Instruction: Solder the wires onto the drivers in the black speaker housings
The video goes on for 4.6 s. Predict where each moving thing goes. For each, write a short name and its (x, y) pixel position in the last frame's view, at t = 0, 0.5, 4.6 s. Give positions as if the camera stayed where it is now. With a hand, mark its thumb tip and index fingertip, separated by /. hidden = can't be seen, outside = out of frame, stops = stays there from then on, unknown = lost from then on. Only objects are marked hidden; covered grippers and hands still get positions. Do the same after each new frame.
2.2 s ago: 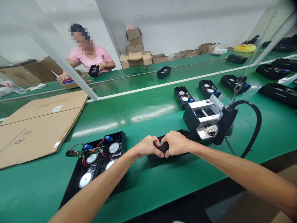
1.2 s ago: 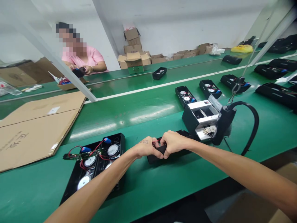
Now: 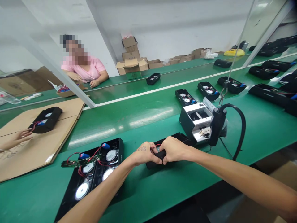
black speaker housing with two drivers: (168, 152) (169, 152) (167, 160)
black corded electric screwdriver: (217, 126) (217, 126) (197, 157)
left hand: (162, 164)/(155, 157) (162, 165)/(155, 157) (162, 173)/(163, 168)
right hand: (164, 165)/(165, 159) (163, 164)/(163, 158) (173, 164)/(176, 149)

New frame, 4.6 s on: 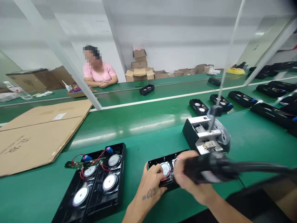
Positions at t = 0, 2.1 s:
black corded electric screwdriver: (204, 169) (249, 152)
left hand: (164, 185)/(165, 180) (182, 176)/(180, 172)
right hand: (181, 174)/(184, 160) (222, 149)/(226, 142)

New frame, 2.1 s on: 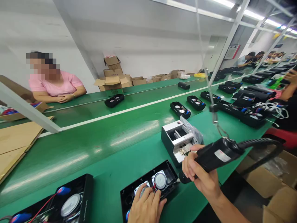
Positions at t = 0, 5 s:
black speaker housing with two drivers: (150, 190) (144, 128)
black speaker housing with two drivers: (67, 211) (149, 193)
black corded electric screwdriver: (211, 159) (204, 138)
left hand: (162, 198)/(160, 193) (139, 145)/(140, 135)
right hand: (190, 160)/(193, 151) (164, 199)/(164, 195)

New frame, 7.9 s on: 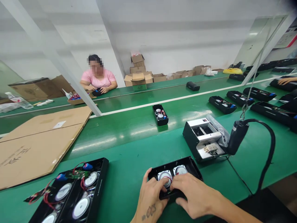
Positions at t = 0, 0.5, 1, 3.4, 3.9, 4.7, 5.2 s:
black speaker housing with two drivers: (174, 178) (172, 171) (172, 170) hidden (174, 174) stops
black corded electric screwdriver: (237, 138) (237, 138) (237, 138) (254, 140) (237, 143) (192, 174) (189, 188)
left hand: (162, 200)/(170, 182) (167, 184)/(166, 168) (167, 184)/(165, 169) unknown
right hand: (180, 200)/(170, 192) (173, 182)/(169, 174) (173, 184)/(170, 175) (235, 138)/(240, 136) (216, 144)/(220, 138) (172, 183)/(175, 172) (166, 197)/(171, 189)

